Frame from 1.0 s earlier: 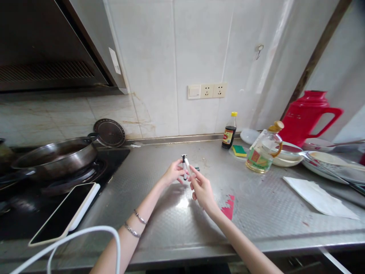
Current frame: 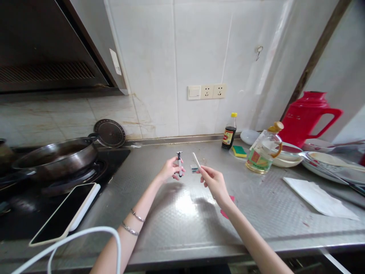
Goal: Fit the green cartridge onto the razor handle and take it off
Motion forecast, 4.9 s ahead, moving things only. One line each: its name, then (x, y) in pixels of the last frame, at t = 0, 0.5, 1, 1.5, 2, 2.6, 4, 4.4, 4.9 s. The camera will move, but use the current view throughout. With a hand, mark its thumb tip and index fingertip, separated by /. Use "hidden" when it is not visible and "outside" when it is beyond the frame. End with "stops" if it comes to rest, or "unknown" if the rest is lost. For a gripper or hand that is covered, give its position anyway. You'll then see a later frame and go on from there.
grey and black razor handle: (180, 164) (174, 160) (177, 162) (178, 163) (182, 165) (183, 168) stops
white toothbrush: (200, 168) (199, 174) (192, 182) (196, 180) stops
left hand: (184, 167)/(182, 163) (178, 162)/(175, 158) (182, 165)/(179, 160) (183, 166)/(181, 162) (187, 169)/(186, 164) stops
right hand: (200, 169)/(196, 168) (199, 176)/(195, 176) (192, 181)/(188, 182) (194, 168)/(190, 168) (198, 164)/(195, 165) (197, 168)/(194, 168) stops

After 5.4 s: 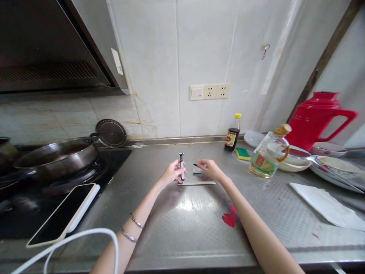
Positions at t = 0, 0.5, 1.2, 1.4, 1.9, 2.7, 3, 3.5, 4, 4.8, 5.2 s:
grey and black razor handle: (182, 167) (181, 165) (182, 167) (182, 167) (182, 167) (180, 165) (179, 165) (178, 165) (184, 174) stops
green razor cartridge: (196, 165) (191, 164) (188, 165) (188, 165) (188, 165) (187, 164) (187, 164) stops
left hand: (187, 169)/(185, 165) (186, 166)/(183, 164) (187, 168)/(185, 167) (187, 167)/(185, 166) (187, 167)/(185, 167) (185, 166)/(183, 165) (186, 166)/(183, 165) (183, 168)/(181, 165) (191, 180)/(185, 177) stops
right hand: (198, 165)/(197, 167) (195, 163)/(193, 165) (191, 165)/(190, 167) (191, 165)/(189, 167) (192, 165)/(188, 167) (193, 167)/(188, 163) stops

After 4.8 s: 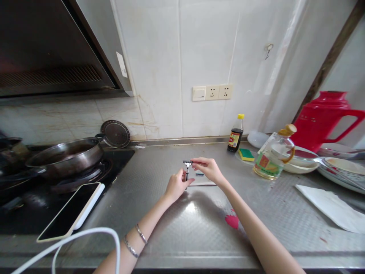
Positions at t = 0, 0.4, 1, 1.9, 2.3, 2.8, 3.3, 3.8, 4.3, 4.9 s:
grey and black razor handle: (187, 175) (187, 175) (187, 176) (189, 177) (189, 176) (180, 169) (178, 172) (183, 167) (186, 171) (185, 172)
green razor cartridge: (188, 161) (188, 161) (188, 163) (189, 164) (189, 164) (181, 158) (173, 157) (179, 154) (184, 162) (182, 163)
green razor cartridge: hidden hidden (177, 174) (178, 175) (178, 175) (177, 163) (177, 178) stops
left hand: (194, 180)/(187, 178) (194, 180)/(187, 178) (194, 179)/(191, 178) (195, 178)/(193, 183) (195, 178)/(193, 183) (186, 168)/(186, 167) (180, 166)/(179, 161) (179, 166)/(180, 163) (169, 172)/(172, 172) (170, 174)/(173, 174)
right hand: (194, 165)/(190, 161) (194, 166)/(190, 162) (194, 167)/(190, 164) (195, 168)/(191, 166) (195, 168)/(191, 166) (194, 164)/(192, 161) (182, 181)/(186, 184) (186, 177)/(190, 183) (188, 177)/(189, 176) (187, 179)/(189, 178)

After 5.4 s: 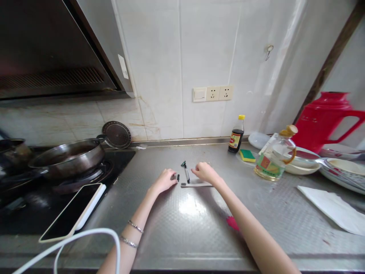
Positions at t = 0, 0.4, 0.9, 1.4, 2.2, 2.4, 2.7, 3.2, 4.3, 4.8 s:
green razor cartridge: (179, 177) (178, 177) (178, 176) (188, 166) (191, 165) (190, 163) (191, 163) (193, 167) (203, 168) (203, 168)
left hand: (178, 181)/(178, 175) (178, 181)/(179, 173) (180, 180)/(179, 174) (188, 168)/(187, 169) (189, 166)/(190, 168) (189, 169)/(189, 167) (188, 165)/(188, 167) (189, 167)/(190, 169) (200, 176)/(201, 168) (202, 178)/(201, 168)
right hand: (193, 169)/(198, 176) (204, 162)/(210, 170) (202, 164)/(205, 169) (192, 168)/(189, 167) (192, 165)/(191, 166) (193, 163)/(192, 164) (194, 163)/(194, 165) (196, 167)/(196, 169) (208, 169)/(208, 172) (207, 169)/(207, 172)

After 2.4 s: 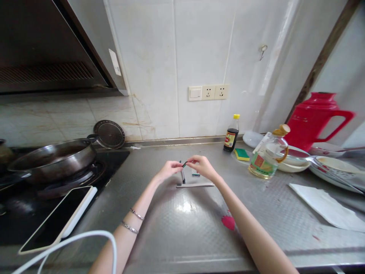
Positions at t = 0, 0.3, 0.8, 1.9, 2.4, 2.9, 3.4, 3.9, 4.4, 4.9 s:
green razor cartridge: (185, 164) (185, 163) (187, 167) (198, 169) (198, 169) (197, 170) (195, 169) (193, 168) (190, 158) (191, 158)
left hand: (183, 169)/(184, 167) (183, 165)/(183, 167) (184, 167)/(185, 169) (195, 176)/(196, 168) (197, 178)/(196, 168) (193, 176)/(196, 166) (193, 165)/(194, 165) (194, 168)/(195, 169) (191, 158)/(191, 159) (192, 159)/(191, 159)
right hand: (188, 163)/(187, 164) (189, 164)/(189, 165) (191, 167)/(191, 169) (203, 168)/(204, 171) (202, 169)/(202, 172) (202, 169)/(201, 172) (199, 167)/(199, 171) (195, 164)/(194, 167) (195, 160)/(195, 159) (195, 161)/(194, 161)

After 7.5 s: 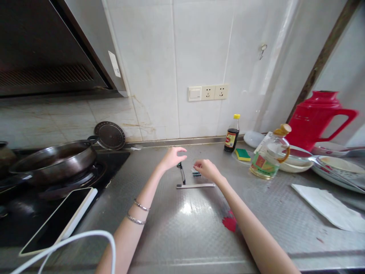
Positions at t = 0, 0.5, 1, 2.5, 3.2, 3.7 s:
grey and black razor handle: (182, 174) (183, 173) (186, 171) (229, 174) stops
white toothbrush: (196, 186) (196, 186) (196, 188) (196, 179) (241, 172) (239, 175)
green razor cartridge: (179, 164) (179, 164) (182, 160) (223, 163) stops
left hand: (187, 157)/(188, 152) (167, 156)/(170, 156) (188, 188)/(194, 187) (203, 189)/(205, 189) (198, 177)/(197, 164) (196, 181)/(197, 167)
right hand: (195, 167)/(195, 169) (183, 176)/(183, 174) (188, 172)/(188, 172) (210, 190)/(209, 190) (244, 179)/(246, 186) (242, 181)/(244, 187)

